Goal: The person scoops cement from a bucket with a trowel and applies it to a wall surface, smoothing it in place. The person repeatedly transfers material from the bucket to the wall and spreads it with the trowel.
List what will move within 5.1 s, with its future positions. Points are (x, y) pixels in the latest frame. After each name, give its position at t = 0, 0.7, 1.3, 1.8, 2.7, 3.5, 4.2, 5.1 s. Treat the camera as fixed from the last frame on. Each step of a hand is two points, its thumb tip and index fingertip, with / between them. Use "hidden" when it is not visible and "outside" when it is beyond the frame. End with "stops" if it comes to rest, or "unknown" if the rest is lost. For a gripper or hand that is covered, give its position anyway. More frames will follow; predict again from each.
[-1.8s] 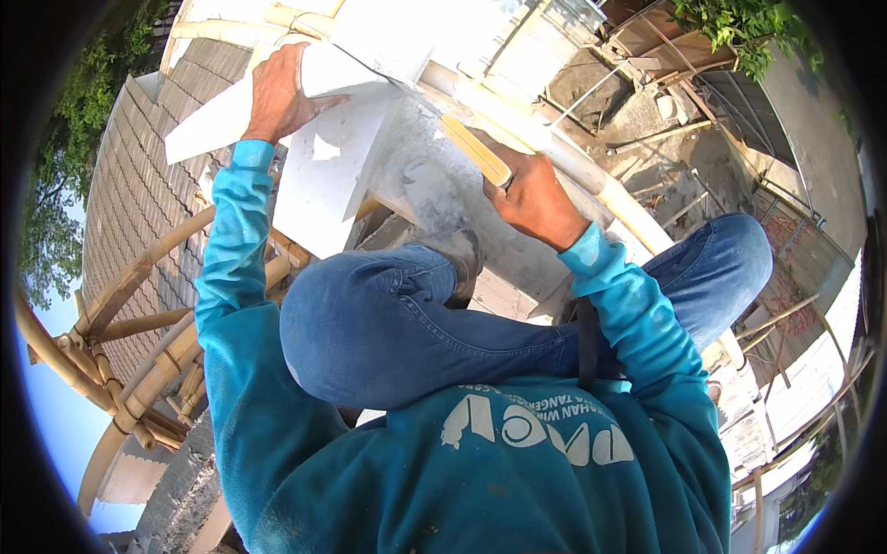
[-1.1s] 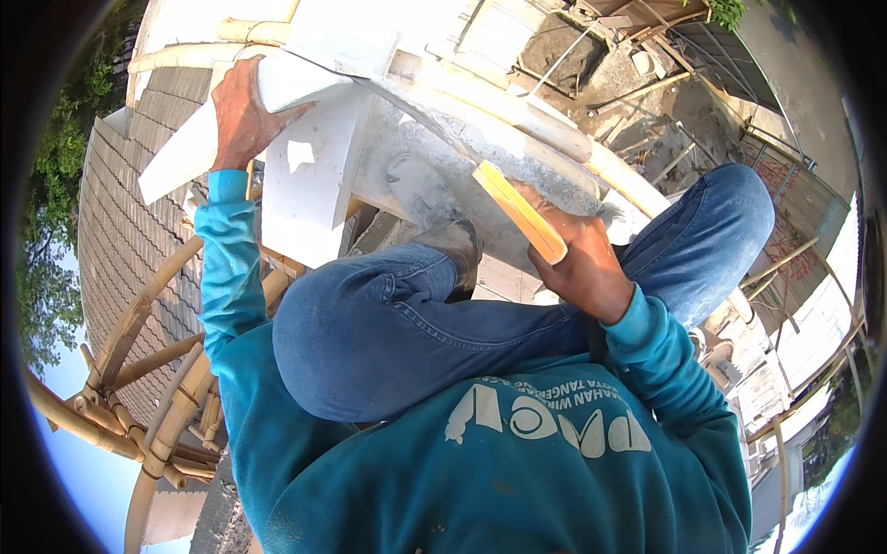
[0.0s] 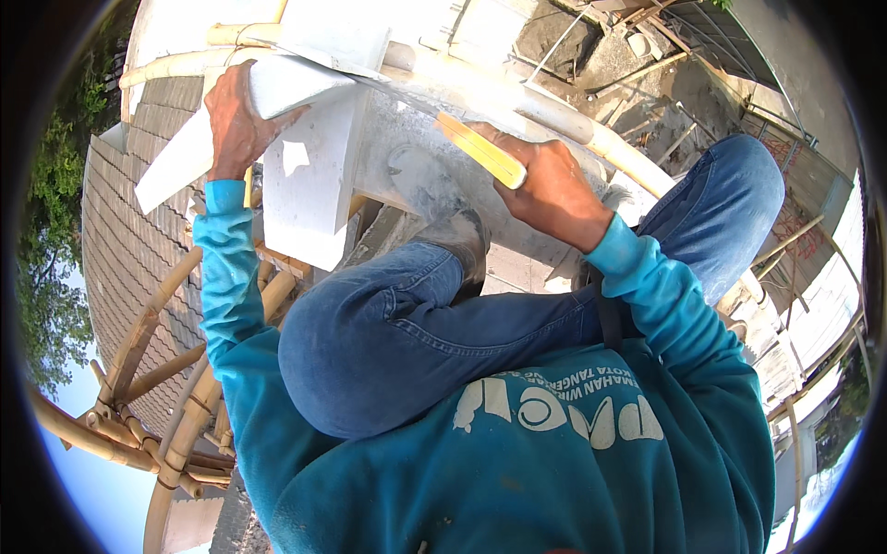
hand saw with orange handle: (395, 94) (453, 149) (445, 103) (368, 98) (368, 108) (366, 115) (361, 100) (376, 104)
white lightweight concrete block: (247, 111) (256, 115) (260, 110) (263, 123) (265, 143) (265, 152) stops
left hand: (297, 104)/(261, 61) (297, 119)/(263, 77) (298, 117)/(269, 77) (302, 129)/(270, 85) (303, 150)/(266, 105) (300, 159)/(262, 119) (307, 161)/(262, 125) (308, 163)/(256, 129)
right hand: (504, 193)/(491, 158) (546, 243)/(533, 191) (559, 196)/(534, 156) (474, 189)/(458, 159) (486, 215)/(458, 163) (471, 210)/(449, 157) (461, 185)/(438, 140) (491, 178)/(466, 150)

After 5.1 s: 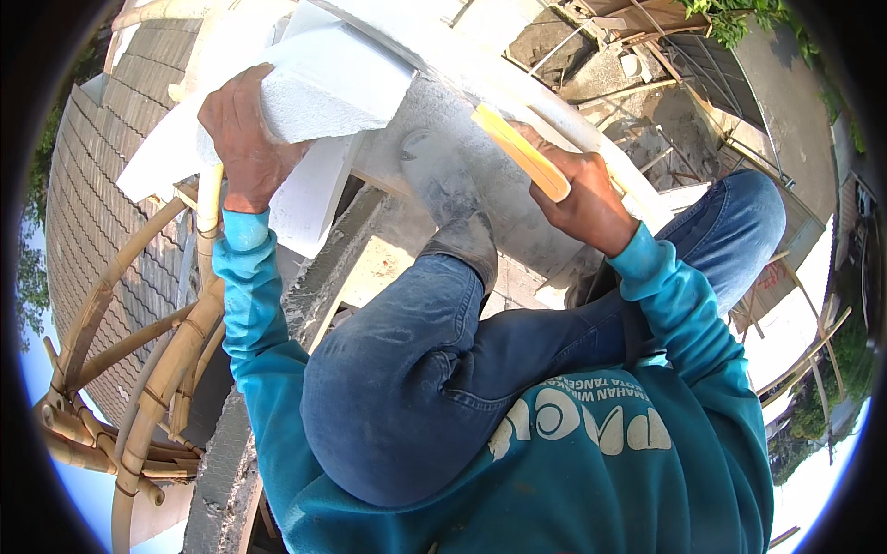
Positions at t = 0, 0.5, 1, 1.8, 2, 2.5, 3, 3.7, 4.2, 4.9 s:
hand saw with orange handle: (427, 69) (425, 46) (443, 75) (414, 34) (417, 30) (387, 13) (228, 9) (191, 82) (205, 68) (164, 132)
white lightweight concrete block: (274, 100) (283, 89) (280, 102) (290, 91) (295, 84) (287, 94) (274, 118) (247, 154) (258, 150) (242, 155)
left hand: (323, 120)/(276, 62) (338, 108)/(286, 54) (331, 117)/(281, 67) (344, 110)/(296, 57) (345, 105)/(297, 57) (339, 122)/(286, 76) (354, 145)/(298, 134) (394, 135)/(391, 126) (423, 155)/(394, 129) (375, 119)/(336, 118)
right hand: (537, 179)/(517, 144) (523, 152)/(499, 96) (547, 177)/(527, 133) (517, 133)/(506, 105) (529, 126)/(506, 81) (508, 85)/(485, 43) outside outside outside (640, 10)/outside

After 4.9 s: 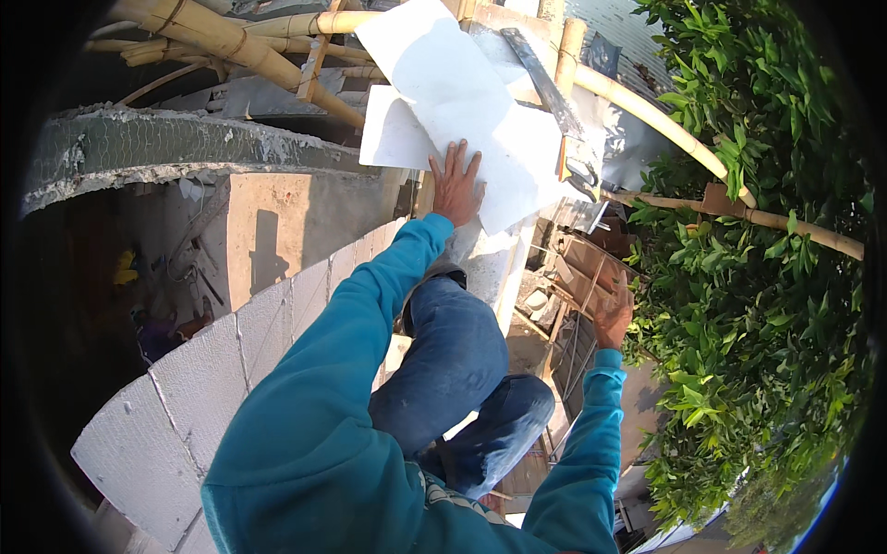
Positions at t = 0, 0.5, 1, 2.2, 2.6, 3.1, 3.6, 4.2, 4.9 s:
white lightweight concrete block: (464, 111) (403, 123) stops
left hand: (482, 185)/(477, 157) (461, 260)/(446, 247) (127, 436)/(88, 423) (131, 430)/(102, 425) (128, 429)/(100, 423) (120, 425)/(92, 426) (118, 424)/(92, 423) (99, 449)/(84, 444) (411, 472)/(425, 468)
right hand: (606, 298)/(625, 270) (560, 435)/(571, 414) (579, 452)/(589, 423) (527, 252)/(511, 198) (465, 225)/(461, 208) (348, 99)/(350, 100) (316, 174)/(331, 163) (335, 268)/(335, 254) (357, 404)/(350, 395)

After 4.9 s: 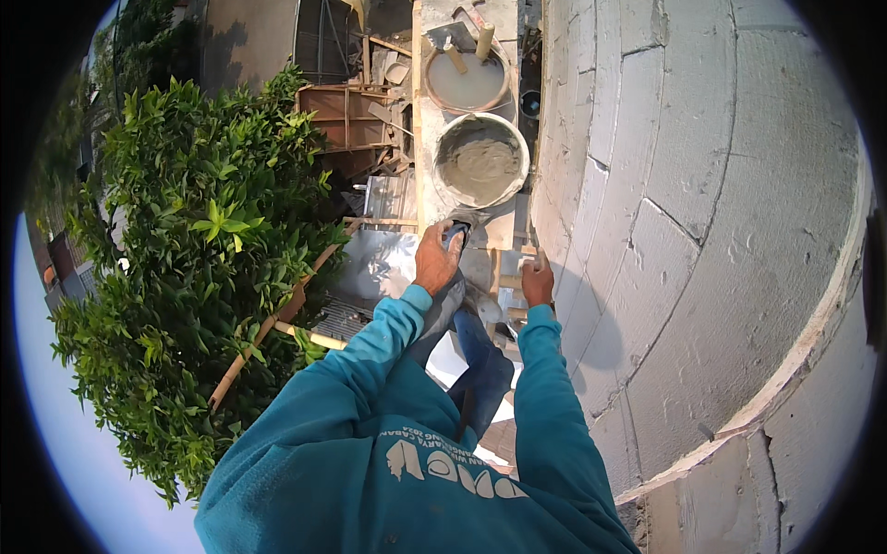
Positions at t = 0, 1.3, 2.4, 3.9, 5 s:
white bucket of cement: (481, 161) (481, 161) (493, 162) (560, 286) (628, 343)
trowel with wooden handle: (482, 50) (484, 80) (500, 184) (537, 358) (604, 357)
left hand: (462, 238)/(449, 223) (446, 202)/(441, 195) (474, 201)/(467, 201) (465, 221)/(480, 193) (558, 275)/(557, 242)
right hand: (527, 264)/(540, 248) (492, 71)/(512, 56) (515, 212)/(516, 203) (528, 418)/(556, 381) (536, 408)/(579, 382)

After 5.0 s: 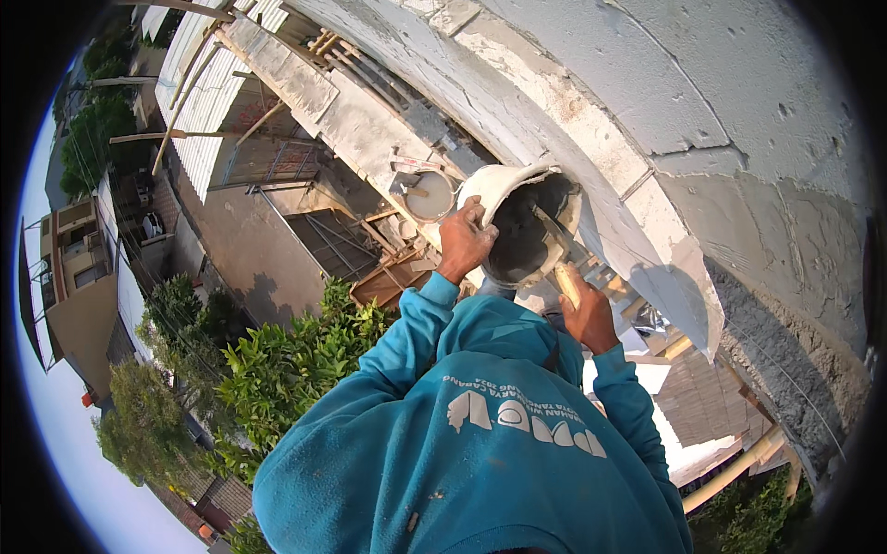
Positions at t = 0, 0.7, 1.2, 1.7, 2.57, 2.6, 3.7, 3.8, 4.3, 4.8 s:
white bucket of cement: (520, 222) (515, 224) (534, 259) (532, 251) (447, 191) (445, 188) (432, 186) (434, 184) (457, 176) (482, 193)
trowel with wooden handle: (557, 242) (569, 275) (541, 304) (549, 281) (625, 270) (626, 266) (689, 192) (695, 183) (553, 209) (554, 227)
left hand: (491, 233)/(482, 224) (483, 236)/(476, 211) (516, 267)/(507, 264) (497, 269)/(491, 275) (407, 202)/(403, 167) (403, 198)/(400, 163) (386, 192)/(391, 170) (387, 190)/(393, 168) (411, 180)/(411, 157) (444, 195)/(447, 171)
right hand: (564, 301)/(573, 268) (594, 325)/(606, 307) (574, 329)/(581, 313) (565, 337)/(572, 323) (558, 301)/(569, 294) (555, 295)/(566, 290) (634, 133)/(633, 154) (622, 130)/(627, 149) (554, 281)/(581, 255) (599, 275)/(606, 259)

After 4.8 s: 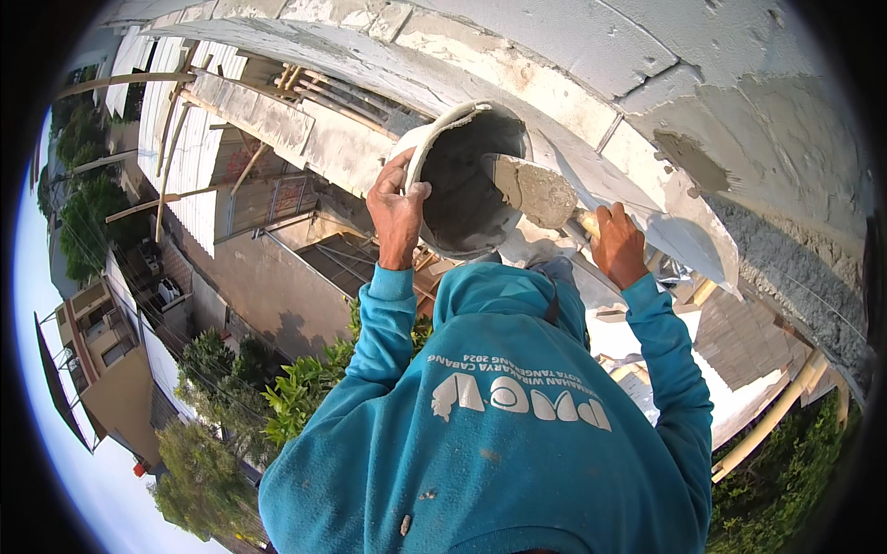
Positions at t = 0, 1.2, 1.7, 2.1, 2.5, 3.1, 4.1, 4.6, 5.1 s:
white bucket of cement: (464, 180) (532, 227) (462, 245) (436, 280) (446, 287) (463, 261) (467, 252) (469, 244) (476, 242)
trowel with wooden handle: (543, 197) (640, 269) (703, 223) (688, 168) (734, 188) (740, 197) (768, 192) (717, 218) (793, 232)
left hand: (423, 191)/(421, 168) (480, 242)/(480, 224) (426, 280)/(399, 254) (408, 320)/(382, 303) (414, 326)/(388, 306) (427, 297)/(402, 275) (425, 286)/(409, 264) (427, 276)/(404, 247) (431, 272)/(411, 241)
right hand: (599, 233)/(602, 215) (639, 313)/(649, 296) (703, 284)/(710, 273) (691, 230)/(693, 231) (719, 254)/(726, 250) (733, 282)/(742, 274) (769, 265)/(767, 256) (738, 282)/(747, 262) (803, 311)/(810, 291)

